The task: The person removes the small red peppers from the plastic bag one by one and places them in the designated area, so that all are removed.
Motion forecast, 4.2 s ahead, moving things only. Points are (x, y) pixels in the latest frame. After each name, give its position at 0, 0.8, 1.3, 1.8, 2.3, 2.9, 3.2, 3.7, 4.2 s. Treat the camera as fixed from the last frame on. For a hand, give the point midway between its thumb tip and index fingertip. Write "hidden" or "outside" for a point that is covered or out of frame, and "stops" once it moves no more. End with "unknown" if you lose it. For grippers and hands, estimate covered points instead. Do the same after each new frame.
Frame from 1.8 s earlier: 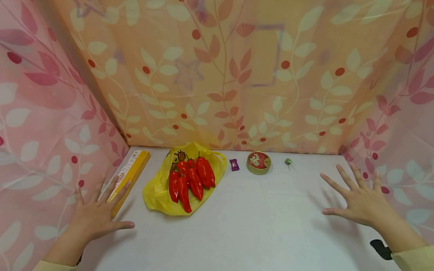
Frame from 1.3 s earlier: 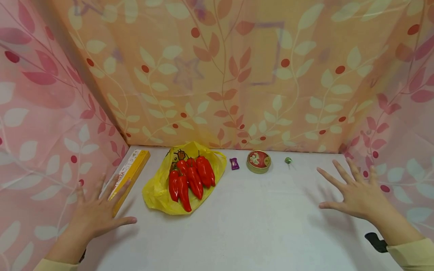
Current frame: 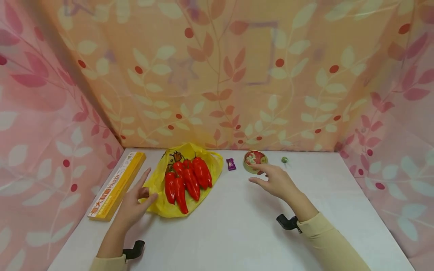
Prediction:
red pepper: (200, 172) (200, 172) (199, 170) (199, 171) (202, 182) (222, 180) (235, 181) (253, 183) (273, 185)
left hand: (153, 182) (156, 191) stops
right hand: (250, 174) (207, 171) (194, 164) (193, 165) (193, 175) (216, 170) (230, 170) (250, 171) (270, 174)

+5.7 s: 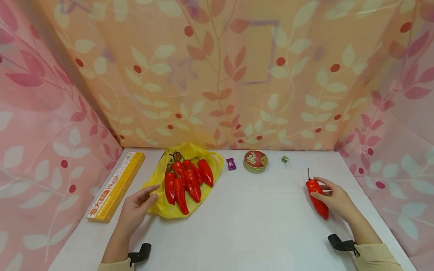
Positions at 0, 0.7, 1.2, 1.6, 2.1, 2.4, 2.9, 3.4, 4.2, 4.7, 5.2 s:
right hand: (313, 187) (312, 189) (309, 179) (293, 174) (272, 170) (257, 171) (230, 173) (206, 175) (190, 176) (187, 175) (185, 176)

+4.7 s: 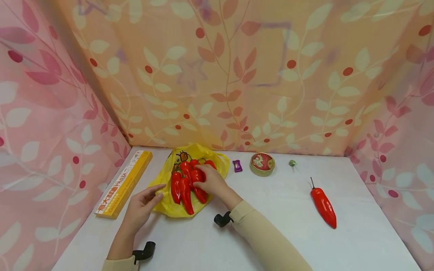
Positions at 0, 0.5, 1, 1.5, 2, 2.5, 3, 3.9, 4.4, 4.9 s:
red pepper: (199, 184) (199, 185) (200, 185) (216, 184) (240, 182) (259, 184) (277, 190) (309, 201) (312, 204) (312, 206)
right hand: (193, 176) (191, 176) (195, 174) (211, 173) (234, 171) (256, 173) (274, 178) (305, 190) (308, 194) (308, 196)

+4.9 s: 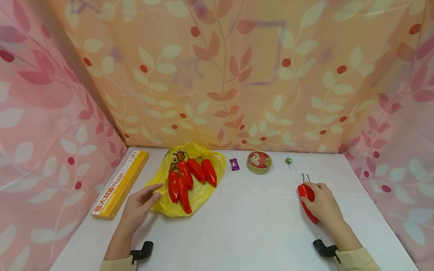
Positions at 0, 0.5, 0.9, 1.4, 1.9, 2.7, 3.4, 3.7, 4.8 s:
red pepper: (183, 193) (183, 193) (183, 193) (183, 193) (183, 193) (183, 193) (184, 193) (184, 192) (207, 195)
right hand: (304, 193) (300, 187) (280, 177) (254, 177) (232, 181) (196, 184) (177, 185) (177, 187) (199, 183)

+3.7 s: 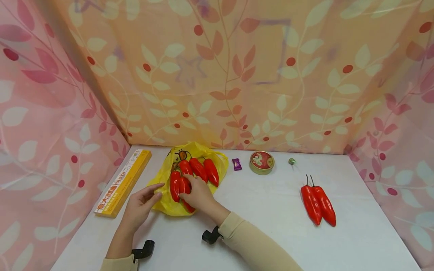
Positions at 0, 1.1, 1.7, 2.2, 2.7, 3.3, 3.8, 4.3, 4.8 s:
red pepper: (186, 192) (208, 195) (245, 192) (271, 191) (288, 196) (298, 200) (295, 203) stops
right hand: (179, 186) (201, 184) (239, 180) (267, 179) (284, 183) (294, 188) (292, 192) stops

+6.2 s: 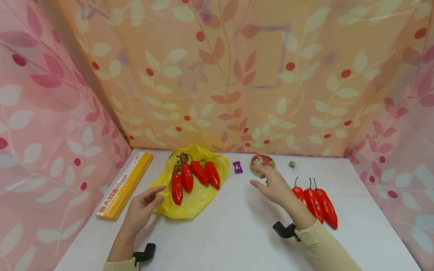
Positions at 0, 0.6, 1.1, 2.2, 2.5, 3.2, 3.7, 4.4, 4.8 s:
red pepper: (212, 175) (212, 175) (212, 175) (212, 179) (214, 191) (224, 199) (241, 201) (270, 202) (283, 202)
right hand: (250, 176) (223, 172) (209, 171) (207, 175) (208, 183) (218, 187) (235, 188) (266, 188) (278, 188)

